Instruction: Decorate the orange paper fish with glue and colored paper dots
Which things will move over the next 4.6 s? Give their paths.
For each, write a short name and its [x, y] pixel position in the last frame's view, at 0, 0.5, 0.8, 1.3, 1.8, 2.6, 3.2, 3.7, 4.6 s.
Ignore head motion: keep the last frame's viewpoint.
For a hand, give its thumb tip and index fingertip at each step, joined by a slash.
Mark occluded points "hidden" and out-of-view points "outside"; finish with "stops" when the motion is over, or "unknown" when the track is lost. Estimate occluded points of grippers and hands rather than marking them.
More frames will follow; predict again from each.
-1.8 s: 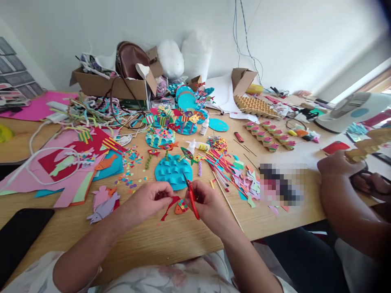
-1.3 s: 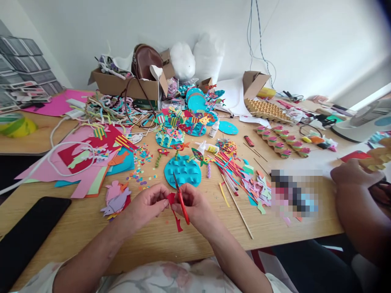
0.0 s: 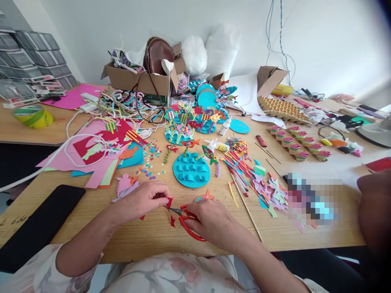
red-handled scissors: [187, 219] [192, 211] [191, 195] [193, 190] [188, 218] [182, 219] [180, 226] [197, 211] [189, 211]
small red paper piece: [169, 202] [163, 189] [175, 203] [177, 196] [168, 187] [170, 196] [168, 206] [171, 196] [174, 181]
left hand: [169, 199]/[166, 206] [163, 187]/[161, 191] [176, 201]/[173, 207] [179, 196]/[176, 204] [171, 192]/[167, 196] [171, 201]/[168, 204] [169, 201]/[167, 208] [173, 195]/[168, 200] [175, 184]/[175, 191]
right hand: [187, 217]/[192, 224] [181, 210]/[186, 213] [174, 198]/[183, 194] [177, 190]/[186, 192] [184, 215]/[189, 220] [179, 215]/[183, 224] [180, 222]/[184, 230] [185, 212]/[190, 214] [183, 206]/[190, 213]

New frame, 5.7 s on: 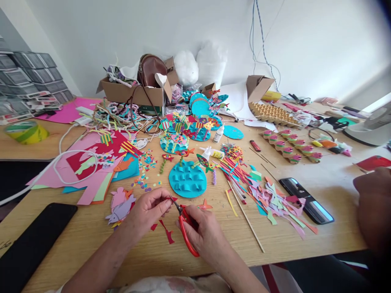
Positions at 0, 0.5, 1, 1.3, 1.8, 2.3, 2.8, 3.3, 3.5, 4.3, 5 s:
small red paper piece: [173, 199] [169, 200] [166, 199] [166, 199] [168, 202] [165, 203] stops
left hand: [173, 202]/[171, 207] [167, 202]/[167, 206] [166, 200]/[166, 203] [166, 201]/[166, 206] [169, 205]/[168, 210] [167, 203]/[164, 208] [165, 203]/[161, 206] [167, 206]/[163, 209] stops
right hand: [182, 221]/[188, 229] [181, 223]/[188, 231] [180, 223]/[187, 232] [178, 223]/[186, 233] [178, 225]/[187, 234] [178, 225]/[186, 236] [174, 226]/[181, 237] [175, 226]/[180, 234] [177, 227]/[182, 236] stops

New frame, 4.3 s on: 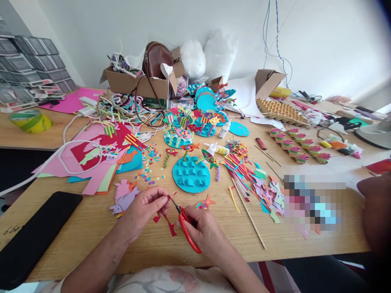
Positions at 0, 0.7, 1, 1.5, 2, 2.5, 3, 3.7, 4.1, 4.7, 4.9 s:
red-handled scissors: [186, 223] [186, 224] [185, 224] [185, 225] [185, 226] [187, 235] [243, 229] [240, 224] [252, 224] stops
small red paper piece: [169, 197] [168, 197] [168, 199] [167, 200] [162, 202] [160, 200] [177, 203] [201, 200] [207, 200] stops
left hand: [171, 198]/[168, 203] [169, 198]/[168, 203] [170, 201]/[167, 207] [168, 202]/[165, 208] [162, 202]/[159, 206] [160, 201]/[160, 204] [178, 206]/[174, 211] [203, 203]/[198, 206] [206, 201]/[202, 208] stops
right hand: [179, 220]/[187, 230] [177, 220]/[187, 231] [178, 222]/[187, 231] [180, 224]/[187, 234] [178, 225]/[184, 236] [188, 233]/[192, 240] [244, 229]/[247, 234] [242, 217]/[240, 222] [212, 203]/[208, 205] stops

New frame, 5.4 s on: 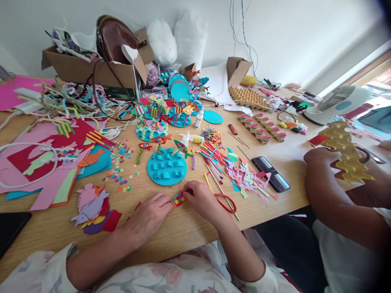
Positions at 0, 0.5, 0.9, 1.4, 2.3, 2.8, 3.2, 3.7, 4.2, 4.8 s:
left hand: [169, 208]/[174, 211] [169, 211]/[172, 211] [169, 212]/[172, 211] [169, 211]/[172, 212] [169, 212]/[172, 212] [169, 213]/[172, 212] [168, 213]/[172, 211] [169, 212]/[172, 212] [166, 210]/[174, 213] [123, 188]/[127, 189]
right hand: [186, 193]/[182, 195] [185, 193]/[181, 195] [185, 192]/[182, 195] [185, 192]/[183, 194] [185, 190]/[181, 194] [185, 190]/[181, 194] [184, 191]/[180, 196] [185, 191]/[180, 196] [194, 188]/[189, 192] [197, 202]/[194, 208]

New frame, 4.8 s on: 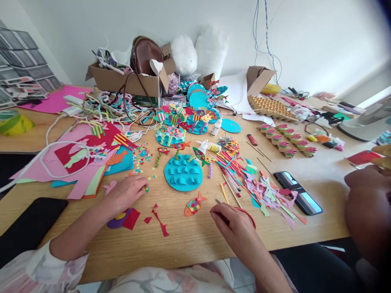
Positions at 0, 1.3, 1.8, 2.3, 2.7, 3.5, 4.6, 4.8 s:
tiny yellow paper dot: hidden hidden [147, 180] [149, 188] [164, 208] [175, 208] [182, 207] [182, 207]
right hand: [215, 213]/[211, 218] [220, 214]/[215, 219] [213, 213]/[208, 217] [182, 208]/[178, 213] [175, 212]/[174, 218] [179, 211]/[175, 215] [187, 209]/[183, 213] [186, 210]/[182, 214]

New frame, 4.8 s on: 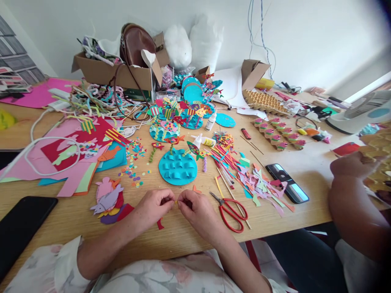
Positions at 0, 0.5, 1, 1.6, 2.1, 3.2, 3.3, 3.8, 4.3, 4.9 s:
tiny yellow paper dot: [177, 200] [197, 195] [194, 195] [194, 195] [194, 195] [195, 194] [194, 194] [195, 194] hidden hidden
left hand: [173, 202]/[176, 207] [177, 213]/[184, 214] [179, 213]/[182, 215] [179, 212]/[183, 214] [178, 213]/[182, 216] [178, 214]/[182, 216] [178, 214]/[182, 216] [177, 213]/[181, 217] [177, 214]/[183, 217] [138, 177]/[139, 179]
right hand: [181, 204]/[177, 207] [201, 196]/[198, 201] [197, 195]/[195, 200] [197, 195]/[195, 199] [197, 196]/[195, 197] [198, 194]/[194, 200] [197, 195]/[193, 200] [199, 194]/[195, 199] [202, 193]/[199, 196] [213, 204]/[212, 210]

